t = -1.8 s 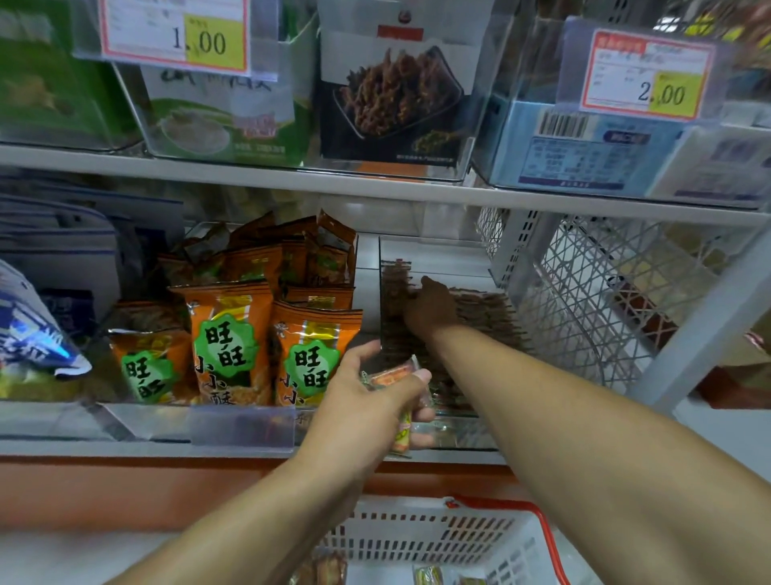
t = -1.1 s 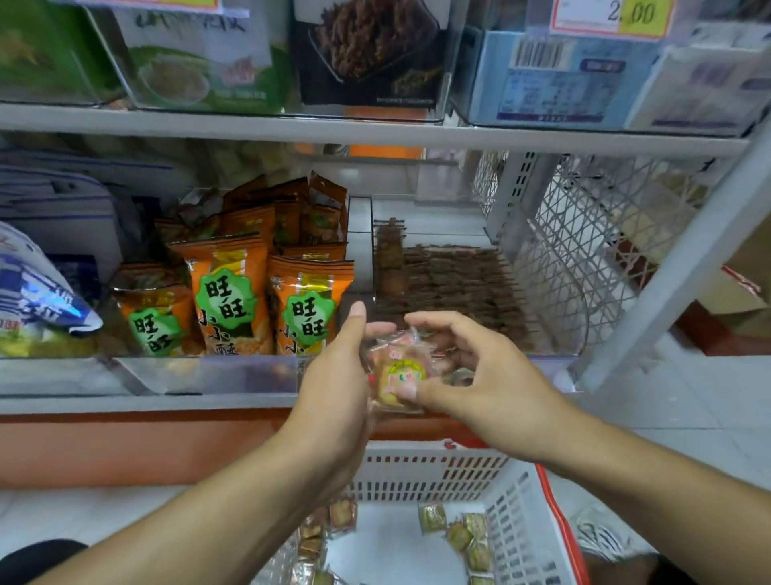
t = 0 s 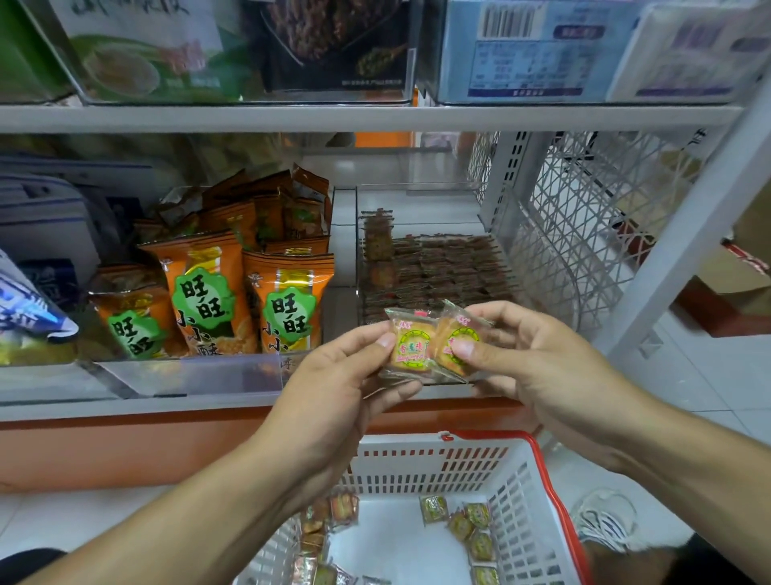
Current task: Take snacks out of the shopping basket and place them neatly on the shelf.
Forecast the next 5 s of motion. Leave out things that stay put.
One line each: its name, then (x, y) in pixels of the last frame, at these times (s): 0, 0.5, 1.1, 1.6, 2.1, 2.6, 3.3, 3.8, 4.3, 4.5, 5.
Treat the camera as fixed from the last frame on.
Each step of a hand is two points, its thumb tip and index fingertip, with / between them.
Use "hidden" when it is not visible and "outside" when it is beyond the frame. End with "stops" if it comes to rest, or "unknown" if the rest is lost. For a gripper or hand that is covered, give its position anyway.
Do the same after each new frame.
small stack of wrapped biscuits: (434, 345) (432, 352) (391, 270) (392, 290) (388, 255) (382, 255) (383, 260) (380, 269) stops
left hand: (392, 339)/(409, 329) (401, 341)/(408, 333) (414, 347)/(377, 284) (420, 353)/(386, 289) (423, 355)/(380, 289) (424, 360)/(381, 290) (426, 378)/(392, 300) (374, 563)/(387, 520) outside/(383, 584) outside outside
right hand: (460, 350)/(450, 323) (439, 365)/(431, 329) (396, 276)/(384, 271) (385, 307)/(377, 281) (400, 258)/(390, 229) (396, 257)/(379, 234) (393, 265)/(394, 224) (423, 423)/(415, 430) outside/(457, 562) outside/(462, 575) outside

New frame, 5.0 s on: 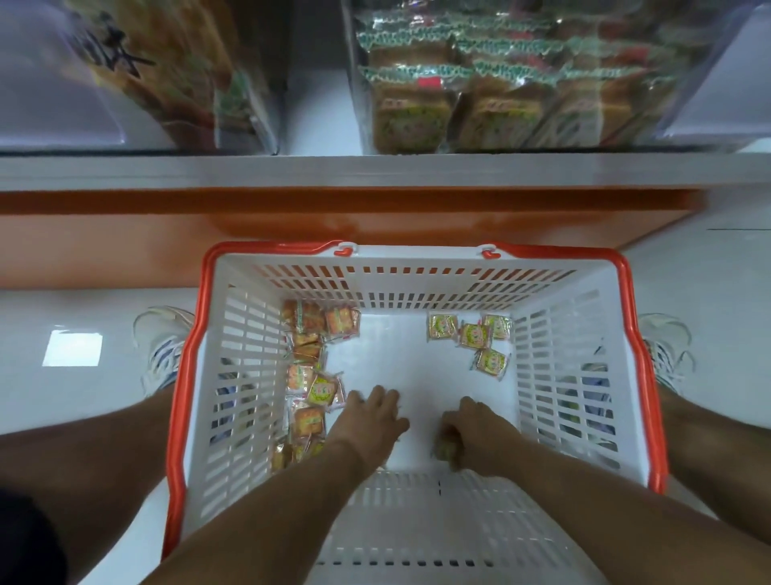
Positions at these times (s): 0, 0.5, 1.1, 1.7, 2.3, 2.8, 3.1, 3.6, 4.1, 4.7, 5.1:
bunch of yellow-label biscuit packets: (447, 446) (431, 452) (435, 412) hidden hidden hidden hidden hidden hidden hidden outside
few yellow-label biscuit packets: hidden hidden (365, 395) hidden hidden hidden (269, 14) hidden outside hidden outside
left hand: (386, 435)/(400, 411) (376, 432)/(403, 419) (374, 378)/(389, 367) unknown
right hand: (454, 456)/(444, 436) (448, 457)/(436, 438) (431, 410)/(431, 406) unknown

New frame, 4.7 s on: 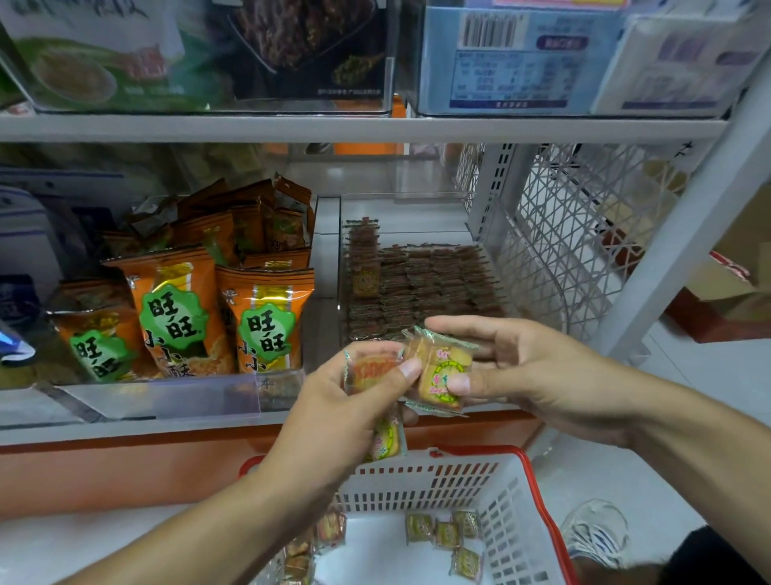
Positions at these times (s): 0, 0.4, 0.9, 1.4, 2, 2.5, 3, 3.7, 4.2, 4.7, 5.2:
bunch of yellow-label biscuit packets: (438, 369) (431, 281) (395, 239) stops
few yellow-label biscuit packets: (376, 404) (376, 363) (374, 357) (367, 354) (365, 363) (397, 350) (417, 350) (396, 343) (410, 280) (396, 263) (394, 263)
left hand: (417, 368)/(413, 352) (388, 308)/(375, 298) (384, 305)/(334, 273) (370, 293)/(336, 275) (322, 284)/(385, 318) (382, 339)/(357, 293) (373, 332)/(404, 318) (393, 342)/(387, 326) (408, 352)/(388, 294) (419, 362)/(387, 289) (400, 400)/(401, 354)
right hand: (456, 394)/(423, 331) (424, 299)/(430, 258) (391, 245)/(396, 211) (398, 252)/(405, 215) (366, 411)/(366, 360) (433, 405)/(445, 379) (432, 383)/(429, 339) (383, 378)/(413, 330) (409, 292)/(412, 266) (394, 258)/(406, 225) (406, 243)/(403, 216)

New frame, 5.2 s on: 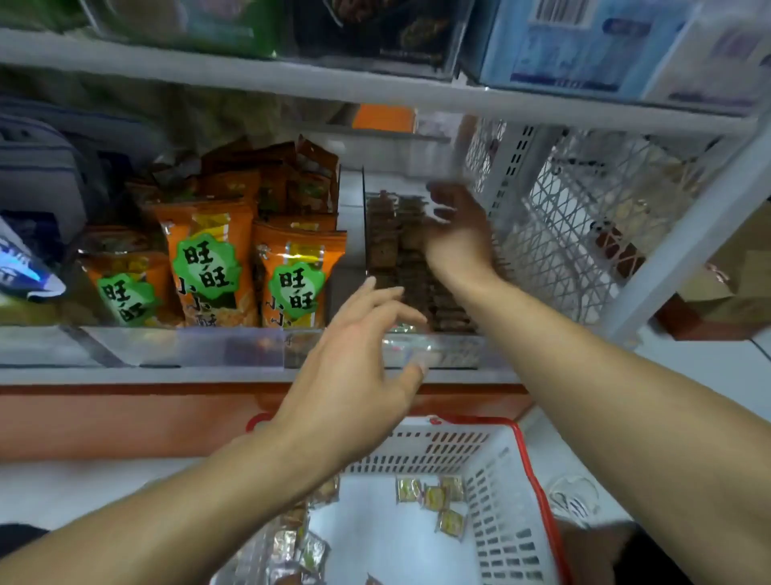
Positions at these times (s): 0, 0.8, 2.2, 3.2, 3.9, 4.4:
handful of wrapped biscuits: hidden (442, 503) (423, 536) (458, 460) (484, 298) (459, 316)
small bunch of wrapped biscuits: hidden hidden outside (366, 471) (436, 333) (410, 329)
left hand: (428, 361)/(432, 319) outside/(333, 569) outside (399, 442)/(416, 457) (461, 357)/(458, 318) (464, 333)/(451, 317)
right hand: (431, 216)/(430, 190) outside/(354, 581) (410, 551)/(420, 514) (457, 512)/(426, 444) (482, 292)/(448, 299) (454, 327)/(443, 276)

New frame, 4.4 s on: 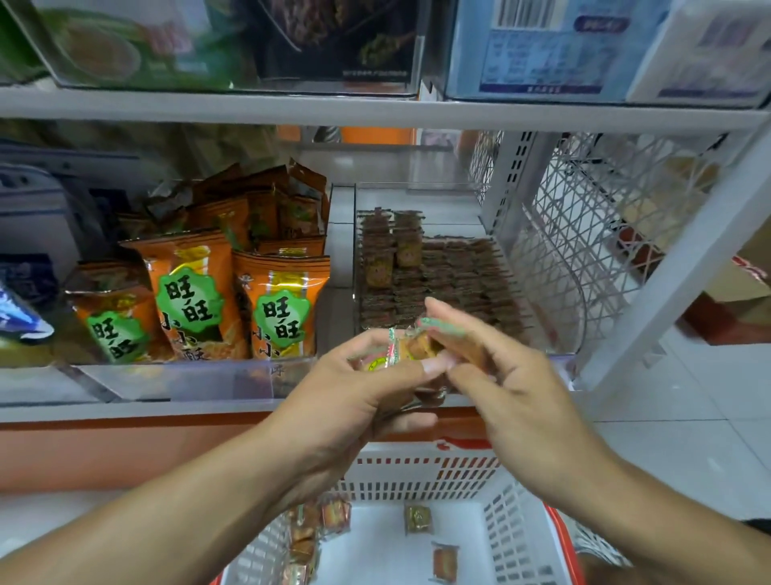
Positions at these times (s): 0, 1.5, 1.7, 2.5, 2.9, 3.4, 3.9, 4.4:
handful of wrapped biscuits: (446, 341) (450, 348) (457, 334) (441, 305) (417, 262) (411, 267) stops
small bunch of wrapped biscuits: (392, 358) (385, 364) (384, 343) (367, 346) (388, 344) (385, 345) (366, 334) (377, 342)
left hand: (446, 363)/(438, 342) (426, 338)/(443, 329) (419, 376)/(428, 322) (392, 325)/(363, 281) (410, 324)/(348, 268) (407, 323)/(350, 269) (389, 306)/(339, 263) (338, 277)/(384, 293)
right hand: (441, 354)/(426, 299) (457, 337)/(421, 337) (477, 324)/(434, 319) (426, 316)/(425, 290) (402, 273)/(417, 258) (426, 273)/(413, 252) (423, 275)/(415, 257) (356, 374)/(365, 308)

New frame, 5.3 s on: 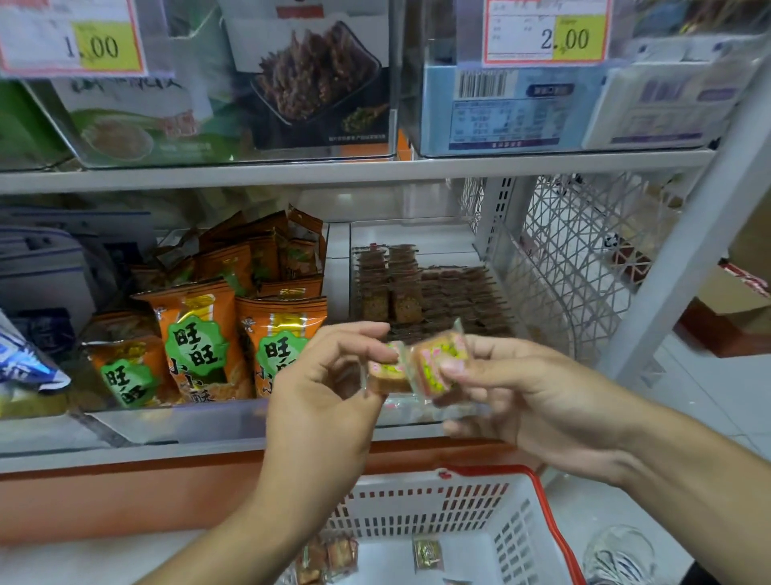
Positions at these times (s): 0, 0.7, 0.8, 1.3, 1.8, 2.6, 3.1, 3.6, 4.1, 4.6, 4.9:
small bunch of wrapped biscuits: (418, 365) (408, 365) (409, 378) (420, 334) (385, 310) (382, 307) hidden hidden hidden hidden hidden
left hand: (394, 378)/(396, 359) (376, 330)/(421, 347) (383, 338)/(430, 360) (394, 363)/(382, 342) (419, 390)/(378, 325) outside outside outside outside outside outside
right hand: (442, 369)/(407, 361) (426, 367)/(412, 336) (414, 387)/(402, 332) (405, 352)/(417, 323) (388, 316)/(381, 294) outside outside outside outside outside outside

